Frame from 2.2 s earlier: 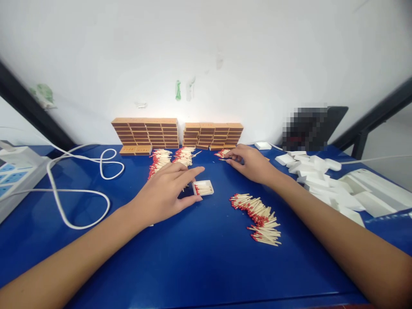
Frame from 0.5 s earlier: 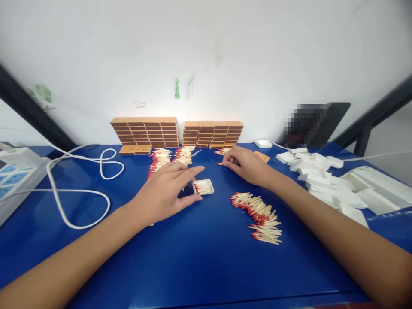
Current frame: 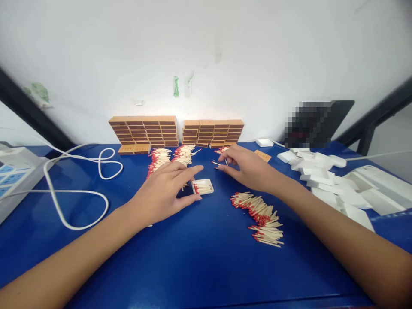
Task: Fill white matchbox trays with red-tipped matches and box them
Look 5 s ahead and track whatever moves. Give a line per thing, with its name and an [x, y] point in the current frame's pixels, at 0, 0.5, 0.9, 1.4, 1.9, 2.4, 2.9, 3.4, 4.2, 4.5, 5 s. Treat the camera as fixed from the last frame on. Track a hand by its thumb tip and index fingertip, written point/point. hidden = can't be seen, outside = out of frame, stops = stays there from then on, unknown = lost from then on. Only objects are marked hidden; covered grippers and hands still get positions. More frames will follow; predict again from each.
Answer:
red-tipped match: [220, 167] [213, 168] [211, 165] hidden hidden hidden hidden hidden hidden hidden hidden
red-tipped match: [216, 163] [212, 163] [208, 163] [203, 163] [203, 163] [203, 163] [202, 164] [205, 165] hidden hidden hidden
right hand: [219, 166]/[220, 165] [218, 167]/[222, 170] [216, 164]/[218, 167] [212, 171]/[214, 172] [202, 181]/[204, 181] [216, 156]/[210, 155] [209, 163]/[205, 158] [211, 162]/[213, 167] [227, 155]/[230, 159] [234, 157]/[237, 160] [227, 162]/[234, 167]

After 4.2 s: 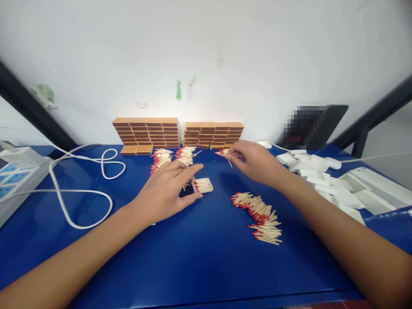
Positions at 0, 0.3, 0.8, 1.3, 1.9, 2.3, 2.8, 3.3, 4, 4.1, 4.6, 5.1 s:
red-tipped match: hidden hidden [223, 163] [207, 181] hidden hidden hidden hidden hidden hidden hidden hidden
red-tipped match: hidden hidden hidden hidden hidden hidden hidden [225, 160] [216, 165] [207, 177] hidden hidden
right hand: [227, 156]/[230, 160] [234, 158]/[237, 161] [227, 163]/[234, 167] [212, 179]/[218, 182] [210, 185]/[215, 189] [230, 156]/[231, 158] [233, 157]/[233, 159] [231, 159]/[233, 162] [223, 163]/[225, 167] [214, 173]/[216, 177] [215, 173]/[213, 176] [234, 157]/[231, 159]

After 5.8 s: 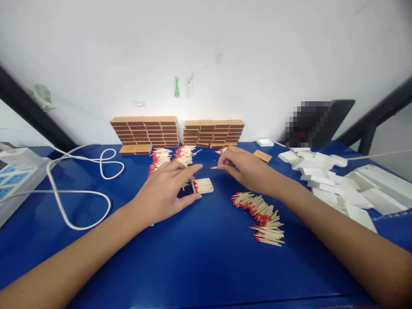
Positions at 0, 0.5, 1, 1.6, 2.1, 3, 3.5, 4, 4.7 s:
red-tipped match: [215, 168] [202, 183] hidden hidden hidden hidden hidden hidden hidden
red-tipped match: hidden hidden hidden [218, 160] [202, 183] hidden hidden hidden hidden
red-tipped match: hidden hidden hidden hidden hidden [224, 154] [224, 154] [224, 154] [210, 170]
right hand: [220, 165]/[222, 169] [209, 183]/[208, 186] [228, 156]/[226, 155] [225, 158]/[226, 162] [209, 182]/[209, 186] [231, 155]/[229, 157] [232, 155]/[228, 156] [231, 155]/[228, 156] [215, 168]/[217, 171]

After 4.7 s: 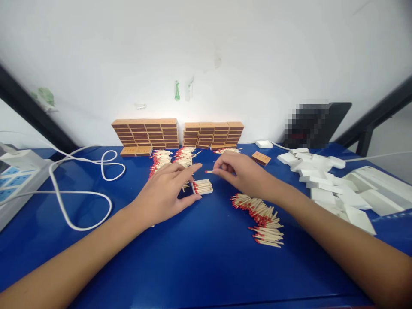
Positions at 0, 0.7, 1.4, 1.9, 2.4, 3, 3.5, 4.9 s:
red-tipped match: [210, 172] [204, 185] hidden hidden hidden hidden hidden hidden
right hand: [215, 170]/[217, 173] [211, 182]/[211, 184] [213, 182]/[217, 185] [213, 182]/[219, 186] [211, 183]/[216, 186] [211, 184]/[210, 186] [212, 187]/[209, 191] [211, 185]/[213, 188]

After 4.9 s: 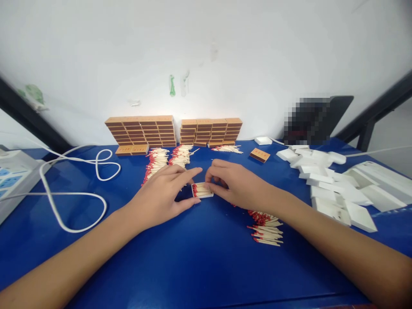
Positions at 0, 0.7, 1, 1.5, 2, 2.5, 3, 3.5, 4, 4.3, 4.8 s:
white matchbox tray: [203, 191] [203, 190] [203, 190] [203, 190] [200, 177] [197, 173] [195, 174] hidden hidden hidden hidden
orange-brown matchbox sleeve: [260, 155] [260, 154] [260, 153] [250, 156] [222, 175] [215, 167] [208, 170] [205, 179] [187, 132] [160, 136] [111, 147]
left hand: [197, 198]/[203, 170] [198, 196]/[203, 171] [197, 198]/[196, 179] [196, 197]/[198, 179] [197, 186]/[191, 177] [194, 183]/[190, 172] [196, 185]/[192, 172] [203, 197]/[196, 171] [184, 171]/[181, 173] [171, 160]/[168, 162] [174, 171]/[173, 175]
right hand: [208, 184]/[211, 187] [245, 144]/[248, 146] [256, 160]/[265, 160] [252, 164]/[250, 157] [223, 188]/[220, 174] [216, 177]/[214, 166] [210, 181]/[207, 169] [206, 189]/[200, 175] [194, 146]/[196, 138] [170, 150]/[173, 142] [121, 154]/[122, 149]

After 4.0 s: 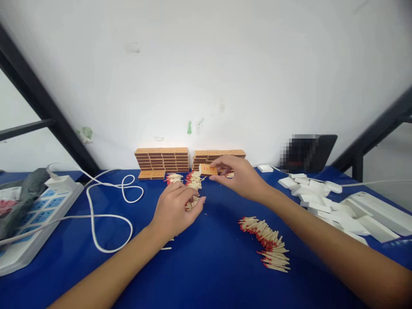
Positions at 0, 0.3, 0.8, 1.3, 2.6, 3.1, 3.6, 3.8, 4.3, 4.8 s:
white matchbox tray: hidden hidden hidden hidden [231, 197] [222, 215] [222, 215] [222, 215] [221, 215] [216, 205]
orange-brown matchbox sleeve: [209, 170] [187, 170] [143, 174] [142, 173] [156, 174] stops
small bunch of red-tipped matches: [234, 175] [234, 175] [234, 175] [234, 175] [234, 175] [235, 174] [233, 180] [232, 185] [225, 185] [225, 185]
red-tipped match: hidden hidden hidden hidden hidden hidden hidden [235, 174] [234, 177] [218, 200]
left hand: [203, 197]/[199, 199] [194, 188]/[192, 190] [199, 199]/[198, 202] [196, 197]/[197, 197] [210, 209]/[212, 200] [217, 226]/[216, 207] [216, 226]/[216, 209] [217, 227]/[216, 210] [216, 222]/[218, 211] [212, 213]/[210, 203]
right hand: [210, 176]/[211, 169] [190, 178]/[192, 171] [146, 178]/[146, 174] [148, 175]/[151, 173] [247, 199]/[241, 202] [242, 177]/[239, 174] [240, 179]/[241, 181] [238, 184]/[239, 185] [240, 176]/[239, 180] [226, 195]/[228, 203]

